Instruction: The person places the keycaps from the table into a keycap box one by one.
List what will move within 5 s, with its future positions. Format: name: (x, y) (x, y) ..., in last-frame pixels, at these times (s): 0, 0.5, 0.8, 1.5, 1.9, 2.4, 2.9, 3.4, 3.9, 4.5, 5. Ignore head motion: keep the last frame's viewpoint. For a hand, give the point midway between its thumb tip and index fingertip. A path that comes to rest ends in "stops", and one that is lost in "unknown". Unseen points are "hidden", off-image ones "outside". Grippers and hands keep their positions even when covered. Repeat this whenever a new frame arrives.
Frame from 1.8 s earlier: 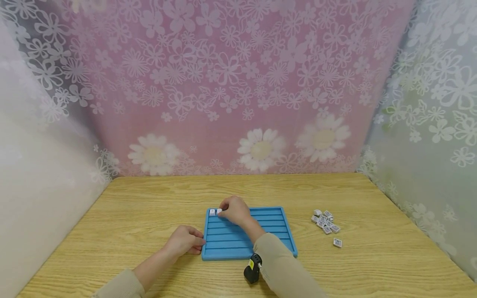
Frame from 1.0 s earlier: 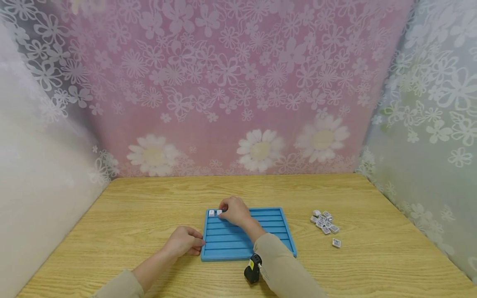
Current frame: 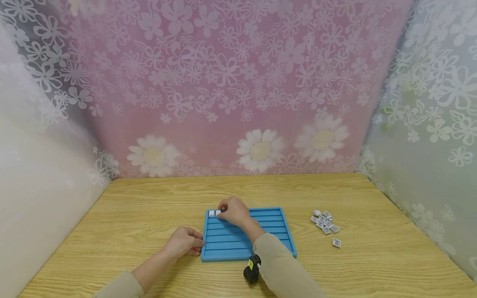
right hand: (223, 213) (222, 213) (223, 211) (248, 204) (270, 201) (297, 198) (313, 198) (320, 201) (319, 207) (317, 212) (318, 212)

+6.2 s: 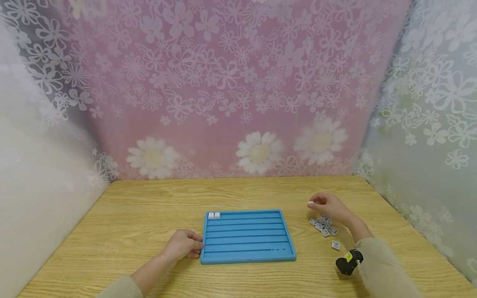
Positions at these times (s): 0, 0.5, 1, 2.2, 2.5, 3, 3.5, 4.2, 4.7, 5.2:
white keycap: (311, 204) (305, 203) (299, 205) (274, 199) (265, 199) (255, 200) (250, 201) (240, 204) (232, 207) (229, 209)
right hand: (312, 203) (308, 203) (302, 205) (277, 200) (268, 200) (258, 202) (253, 203) (244, 206) (236, 208) (232, 209)

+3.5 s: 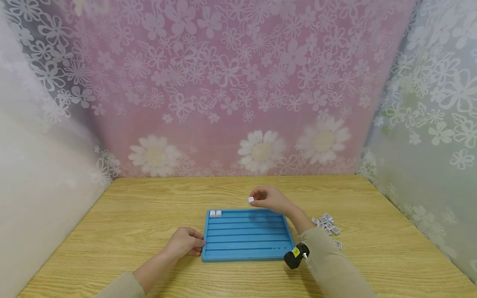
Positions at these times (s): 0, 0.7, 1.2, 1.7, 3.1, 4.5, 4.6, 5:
white keycap: (251, 199) (241, 203) (234, 206) (230, 207) (225, 213) stops
right hand: (254, 201) (245, 204) (238, 207) (234, 208) (229, 213) (233, 210) (235, 209) (252, 204)

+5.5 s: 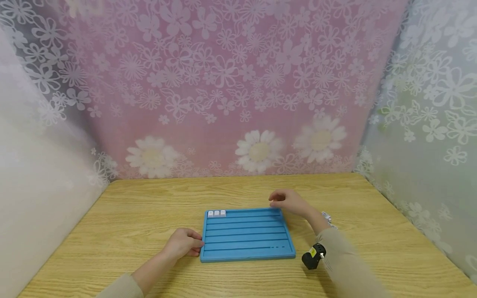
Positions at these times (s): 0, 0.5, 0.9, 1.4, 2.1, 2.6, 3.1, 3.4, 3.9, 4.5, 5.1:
white keycap: (325, 215) (325, 215) (325, 215) (325, 215) (325, 215) (325, 214) (325, 212) (322, 209) (316, 205) (310, 206) (299, 205)
right hand: (275, 201) (296, 204) (310, 203) (322, 206) (326, 213) (325, 215) (325, 212) (322, 207) (317, 204) (312, 205) (302, 204)

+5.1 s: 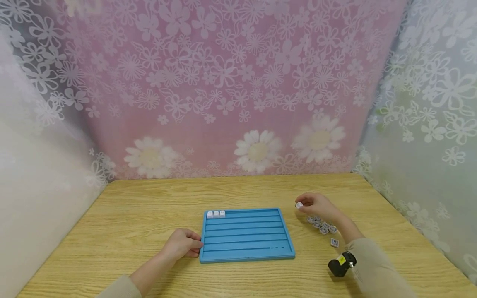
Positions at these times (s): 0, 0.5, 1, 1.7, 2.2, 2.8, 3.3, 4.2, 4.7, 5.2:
white keycap: (299, 205) (290, 204) (281, 202) (267, 201) (257, 201) (244, 202) (236, 204) (231, 209) (230, 212) (229, 213)
right hand: (301, 204) (293, 203) (284, 202) (270, 201) (260, 201) (248, 203) (240, 205) (235, 209) (234, 213) (234, 213)

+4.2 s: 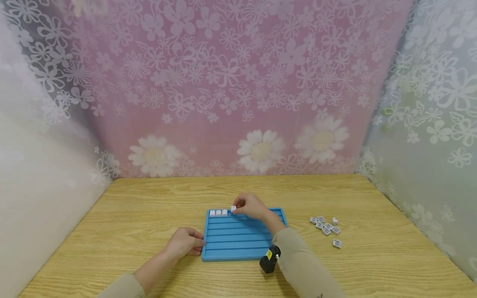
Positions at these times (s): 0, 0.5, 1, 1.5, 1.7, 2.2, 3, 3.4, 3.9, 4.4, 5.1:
right hand: (238, 209) (237, 212) (236, 213) (236, 213) (236, 213) (236, 212) (242, 207) (261, 202) (282, 199) (308, 200) (332, 211)

